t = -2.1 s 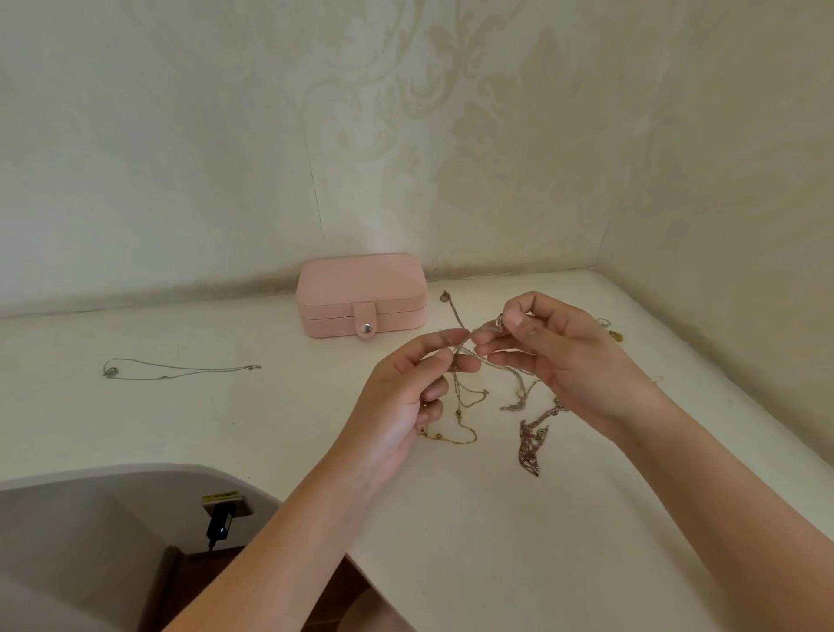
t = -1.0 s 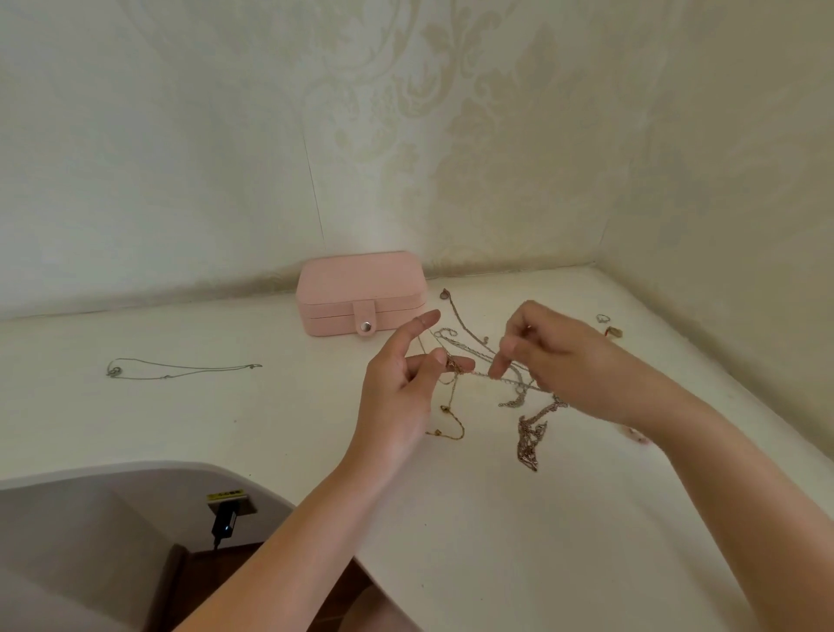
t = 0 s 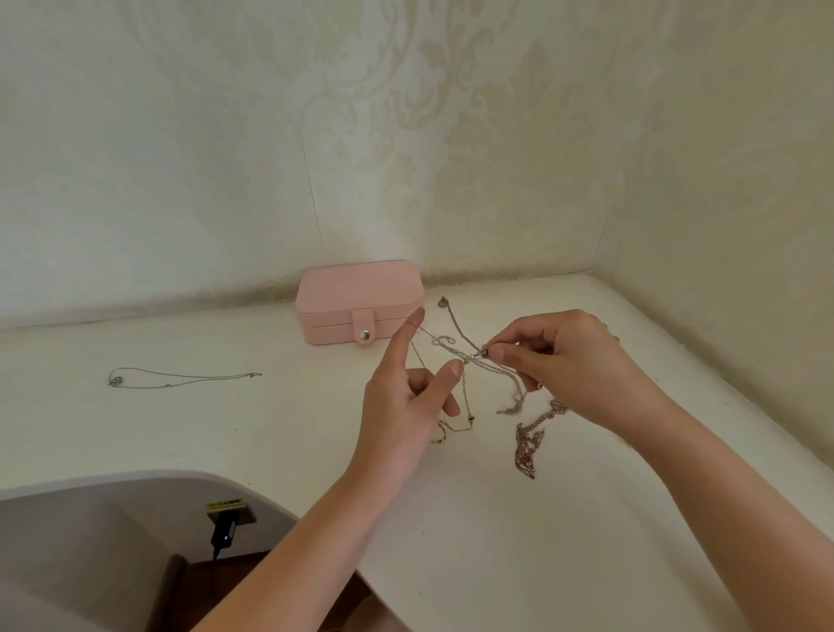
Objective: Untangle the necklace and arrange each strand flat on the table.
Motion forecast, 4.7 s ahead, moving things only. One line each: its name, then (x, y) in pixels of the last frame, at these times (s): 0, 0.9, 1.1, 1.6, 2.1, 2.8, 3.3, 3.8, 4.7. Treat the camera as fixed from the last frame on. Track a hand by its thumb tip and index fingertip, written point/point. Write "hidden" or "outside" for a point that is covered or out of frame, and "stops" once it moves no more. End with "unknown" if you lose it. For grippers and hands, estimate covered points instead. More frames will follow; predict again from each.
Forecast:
gold necklace with pearl beads: (468, 412) (466, 391) (469, 385) (493, 384) (494, 323) (505, 350) (496, 375) (492, 378) (506, 380)
silver necklace with pendant and extender: (482, 351) (490, 339) (493, 332) (516, 308) (527, 295) (532, 328) (528, 346) stops
left hand: (456, 358)/(427, 303) (439, 352)/(430, 303) (443, 347)/(426, 294) (499, 342)/(450, 265) (500, 336)/(462, 261) (494, 346)/(498, 356) (488, 368)/(487, 387) (480, 365)/(479, 371) (504, 378)/(505, 381)
right hand: (487, 344)/(483, 354) (505, 326)/(508, 339) (505, 322)/(512, 337) (533, 286)/(518, 332) (539, 282)/(518, 315) (534, 301)/(548, 343) (527, 323)/(533, 362) (530, 326)/(537, 363) (535, 329)/(522, 355)

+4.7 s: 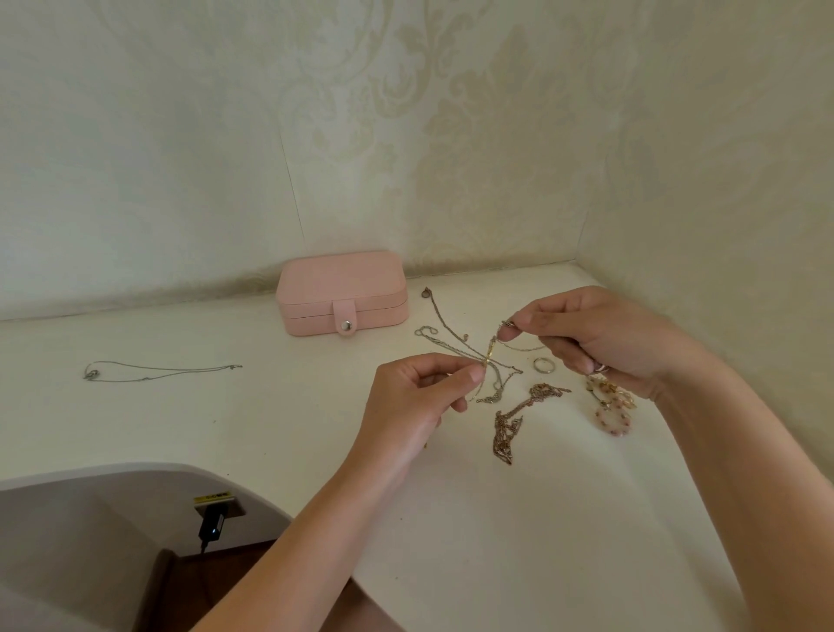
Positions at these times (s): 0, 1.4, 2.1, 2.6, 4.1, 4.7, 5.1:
gold necklace with pearl beads: (483, 369) (472, 430) (468, 391) (471, 474) (395, 455) (400, 470) (395, 457)
silver necklace with pendant and extender: (508, 334) (505, 332) (537, 321) (546, 474) (641, 607) (611, 583) (599, 579)
left hand: (481, 367)/(483, 370) (515, 410)/(525, 413) (512, 438)/(458, 334) (477, 564)/(466, 399) (479, 543)/(493, 490) (506, 599)/(497, 484) (513, 539)/(500, 520)
right hand: (511, 317)/(499, 344) (515, 288)/(512, 319) (591, 331)/(565, 336) (576, 562)/(550, 408) (519, 555)/(518, 530) (499, 532)/(504, 526) (497, 522)/(495, 527)

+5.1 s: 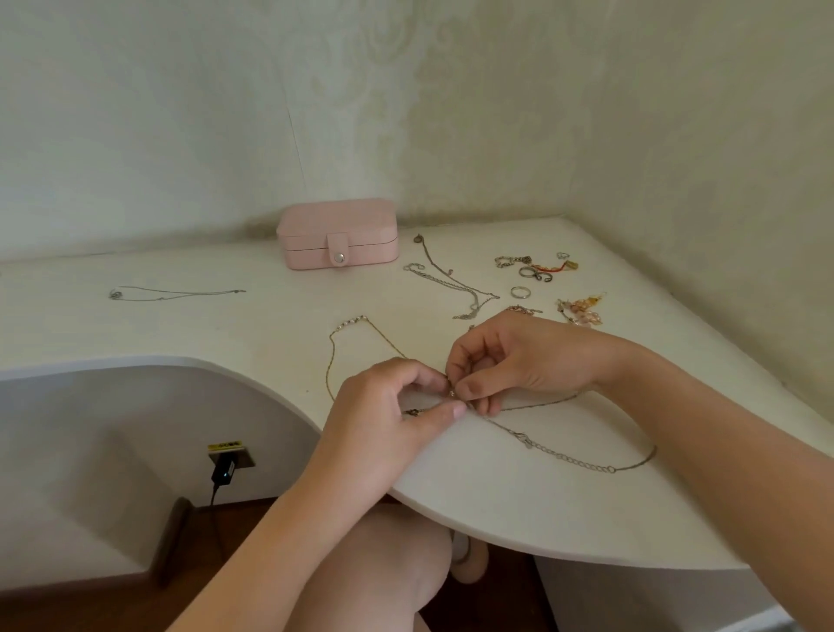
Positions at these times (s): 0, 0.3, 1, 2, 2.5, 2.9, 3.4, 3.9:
gold necklace with pearl beads: (365, 334) (364, 329) (358, 334) (405, 371) (397, 360) (394, 356) (404, 350) (421, 344)
silver necklace with pendant and extender: (541, 438) (531, 430) (495, 399) (463, 383) (464, 374) (463, 376) (477, 381) (485, 373)
left hand: (467, 405)/(456, 391) (450, 384)/(448, 391) (472, 392)/(446, 388) (405, 347)/(417, 358) (395, 338)/(405, 347) (391, 336)/(403, 346) (393, 326)/(404, 338) (411, 341)/(422, 352)
right hand: (455, 395)/(452, 398) (453, 390)/(454, 394) (443, 362)/(441, 334) (443, 330)/(425, 332) (447, 313)/(453, 319) (455, 302)/(468, 306) (464, 326)/(472, 311) (478, 275)/(497, 290)

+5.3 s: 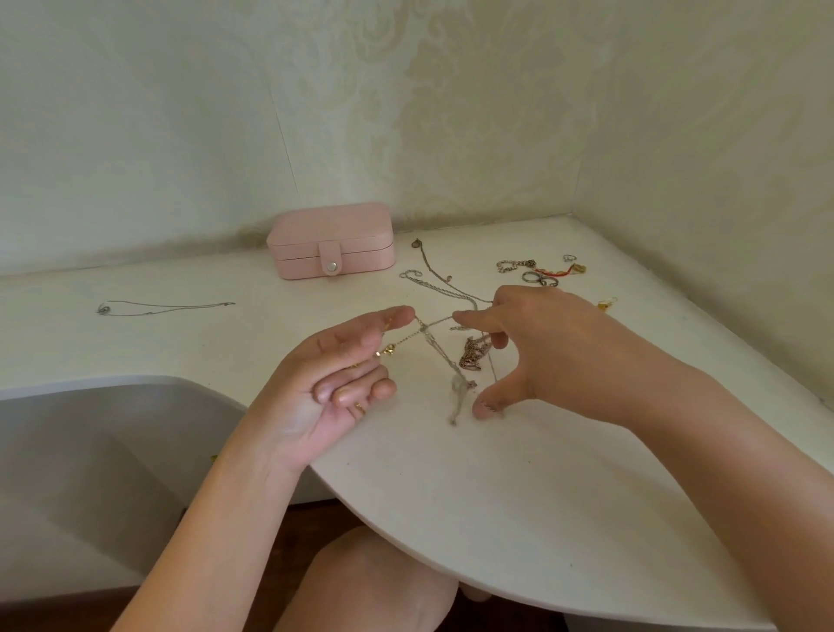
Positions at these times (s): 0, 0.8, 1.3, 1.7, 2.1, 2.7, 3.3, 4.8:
gold necklace with pearl beads: (388, 349) (368, 319) (345, 384) (345, 390) (353, 397) (346, 390) (391, 405) (394, 382)
silver necklace with pendant and extender: (456, 371) (415, 346) (416, 303) (400, 321) (404, 287) (430, 276) (441, 271) (469, 244)
left hand: (390, 351)/(416, 326) (372, 320)/(404, 279) (383, 291)/(427, 256) (369, 298)/(398, 255) (373, 302)/(404, 258) (357, 284)/(367, 300) (439, 328)/(388, 294) (424, 313)/(384, 288)
right hand: (457, 417)/(439, 312) (430, 435)/(419, 292) (380, 356)/(373, 215) (369, 316)/(362, 249) (361, 325)/(375, 184) (394, 342)/(378, 179) (414, 344)/(386, 177) (456, 216)/(422, 167)

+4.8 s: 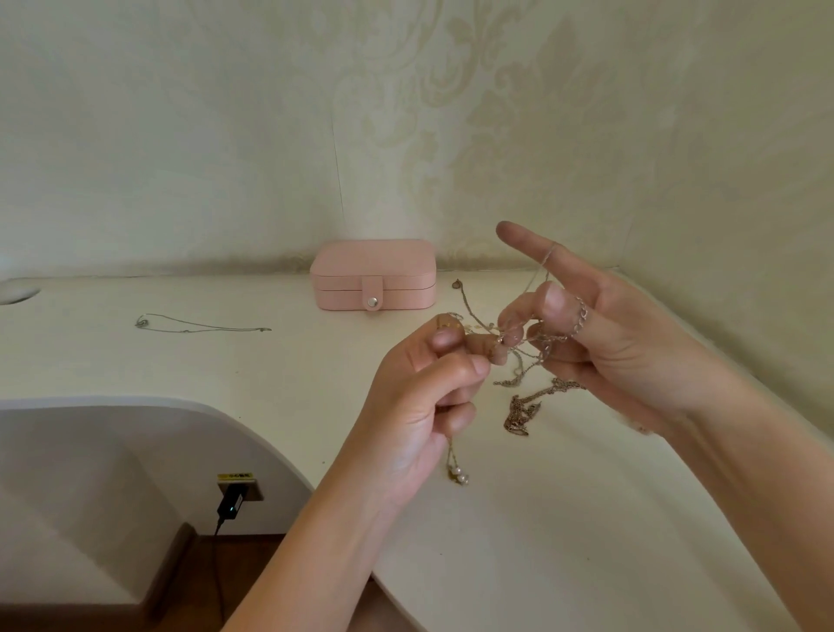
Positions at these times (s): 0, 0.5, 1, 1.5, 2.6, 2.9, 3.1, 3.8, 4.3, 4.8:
gold necklace with pearl beads: (452, 456) (443, 448) (450, 463) (444, 470) (439, 483) (447, 474) (447, 454) (351, 405) (359, 398) (357, 368)
silver necklace with pendant and extender: (547, 313) (548, 307) (572, 314) (577, 316) (558, 322) (553, 325) (547, 324) (460, 377) (467, 385) (477, 379)
left hand: (492, 383)/(447, 348) (491, 337)/(441, 341) (491, 338)/(455, 353) (556, 350)/(546, 330) (541, 359)/(535, 357) (505, 359)/(492, 357) (476, 338)/(468, 339) (418, 298)/(424, 323) (407, 373)/(372, 430) (358, 299)/(385, 353)
right hand: (550, 290)/(495, 222) (568, 304)/(492, 220) (649, 289)/(491, 217) (664, 287)/(483, 227) (543, 375)/(480, 245) (532, 418)/(470, 255) (534, 404)/(470, 253) (493, 459)/(456, 293) (538, 439)/(504, 286) (589, 353)/(566, 263)

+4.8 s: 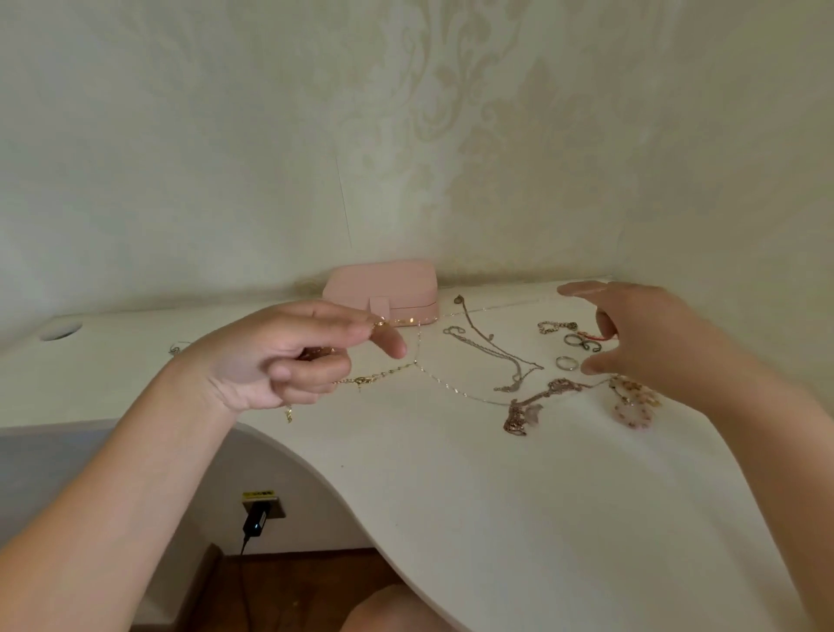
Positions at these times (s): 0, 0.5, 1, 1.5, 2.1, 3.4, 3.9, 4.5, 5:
gold necklace with pearl beads: (365, 375) (344, 359) (250, 353) (282, 280) (260, 375) (241, 381) stops
silver necklace with pendant and extender: (476, 384) (524, 369) (508, 357) (423, 341) (419, 372) (395, 372) (342, 358) stops
thin silver chain: (493, 352) (493, 352) (493, 352) (493, 352) (493, 352) (493, 352) (493, 352) (477, 345) (462, 340)
rose-gold chain with round charm: (487, 337) (487, 337) (487, 337) (487, 337) (487, 337) (487, 337) (487, 337) (502, 324) (514, 324)
left hand: (364, 320)/(389, 364) (330, 347)/(347, 321) (302, 300)/(312, 301) (301, 258)/(350, 235) (222, 363)/(259, 352) (310, 316)/(316, 324) (427, 320)/(440, 303) (476, 354)/(453, 330) (509, 385)/(497, 349)
right hand: (577, 356)/(551, 276) (574, 267)/(558, 229) (456, 256)/(429, 247) (371, 219)/(345, 222) (355, 244)/(326, 242) (409, 310)/(407, 320) (521, 344)/(508, 344) (560, 348)/(532, 352) (580, 362)/(524, 356)

